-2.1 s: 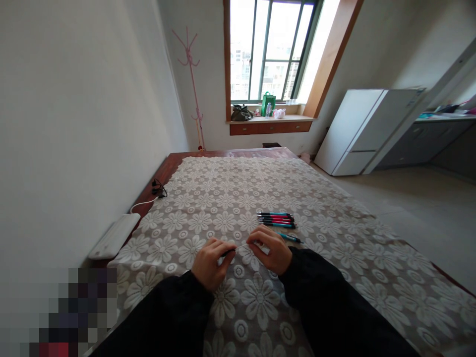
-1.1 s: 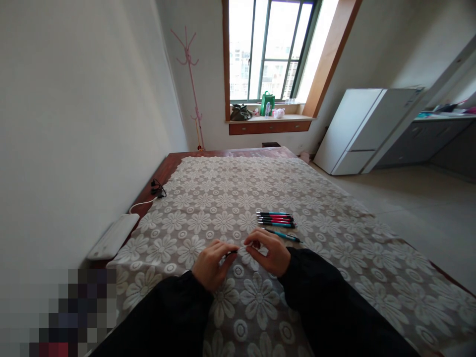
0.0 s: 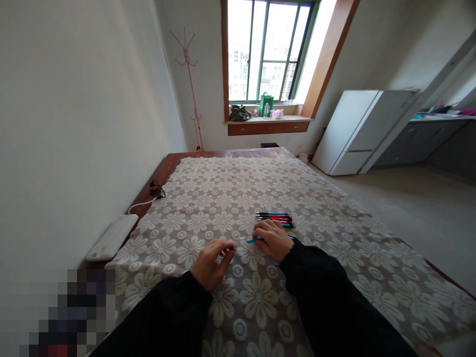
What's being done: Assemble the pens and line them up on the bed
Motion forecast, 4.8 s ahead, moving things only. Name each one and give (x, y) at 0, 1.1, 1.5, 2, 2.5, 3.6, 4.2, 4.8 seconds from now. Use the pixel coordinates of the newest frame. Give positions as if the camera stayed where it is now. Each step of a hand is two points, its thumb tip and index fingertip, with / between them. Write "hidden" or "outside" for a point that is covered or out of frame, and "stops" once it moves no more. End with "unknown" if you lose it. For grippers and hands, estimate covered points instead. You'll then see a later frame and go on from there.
light blue pen: (254, 240) (264, 232) (262, 233) (260, 235) (250, 245) (248, 244) (244, 249) (243, 246)
right hand: (257, 239)/(254, 239) (262, 235)/(255, 233) (258, 235)/(252, 233) (254, 238)/(251, 237) (247, 248)/(244, 246) (245, 248)/(245, 245) (243, 249)/(247, 259) (245, 244)/(249, 259)

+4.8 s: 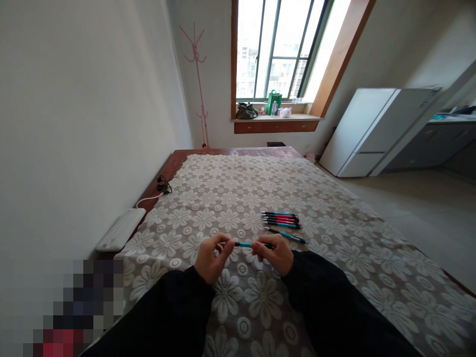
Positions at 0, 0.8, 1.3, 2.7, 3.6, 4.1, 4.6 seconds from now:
light blue pen: (248, 245) (250, 243) (249, 241) (250, 244) (278, 227) (278, 227) (281, 228)
teal pen with black grip: (287, 236) (287, 236) (287, 236) (287, 236) (278, 231) (276, 230) (281, 230)
left hand: (234, 244)/(234, 246) (235, 245)/(231, 238) (230, 241)/(229, 239) (236, 244)/(235, 253) (238, 255)/(242, 257) (239, 255)/(242, 259) (243, 255)/(243, 244)
right hand: (251, 242)/(254, 258) (253, 239)/(255, 255) (253, 240)/(254, 255) (254, 245)/(264, 253) (289, 232)/(289, 231) (279, 235)/(273, 213) (290, 230)/(299, 205)

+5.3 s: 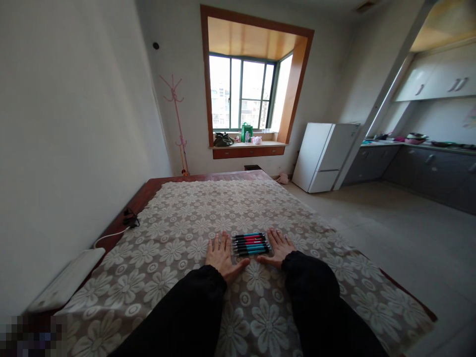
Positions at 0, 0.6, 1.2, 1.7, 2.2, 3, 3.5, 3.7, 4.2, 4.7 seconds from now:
left hand: (249, 259)/(229, 235) (250, 255)/(230, 234) (250, 254)/(229, 234) (249, 254)/(230, 234) (241, 255)/(231, 235) (242, 253)/(230, 234) unknown

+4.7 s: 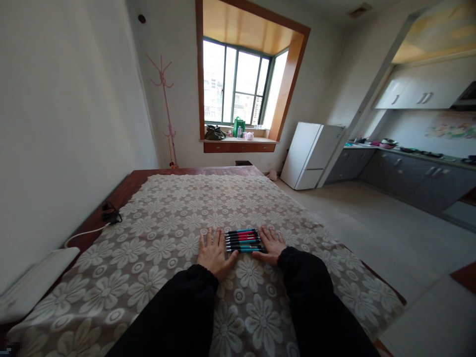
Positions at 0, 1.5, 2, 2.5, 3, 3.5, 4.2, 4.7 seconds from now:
bunch of colored pens: (242, 238) (243, 236) (242, 237) (242, 238) (240, 238) (239, 238) (231, 236) (222, 238)
right hand: (251, 254)/(259, 228) (248, 251)/(258, 225) (248, 249)/(256, 225) (248, 253)/(257, 227) (247, 251)/(255, 227) (247, 254)/(256, 226) (240, 245)/(234, 237) (214, 257)/(213, 235)

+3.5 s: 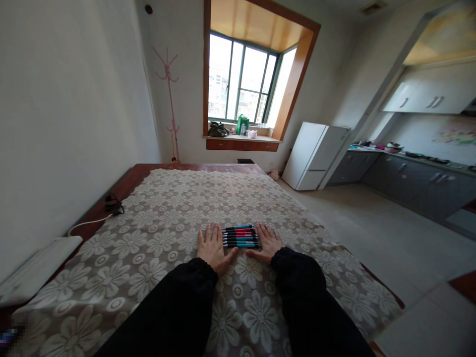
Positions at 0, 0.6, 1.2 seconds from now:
bunch of colored pens: (239, 235) (232, 233) (222, 234)
left hand: (237, 247)/(220, 227) (231, 245)/(217, 226) (236, 235)/(234, 234)
right hand: (246, 251)/(256, 225) (239, 242)/(235, 234) (214, 252)/(214, 231)

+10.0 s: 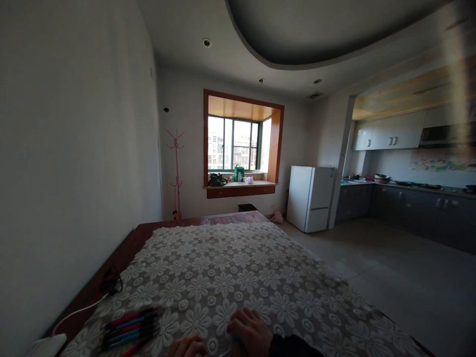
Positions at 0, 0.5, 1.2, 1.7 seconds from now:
right hand: (235, 350)/(228, 333) (225, 346)/(223, 345) outside outside

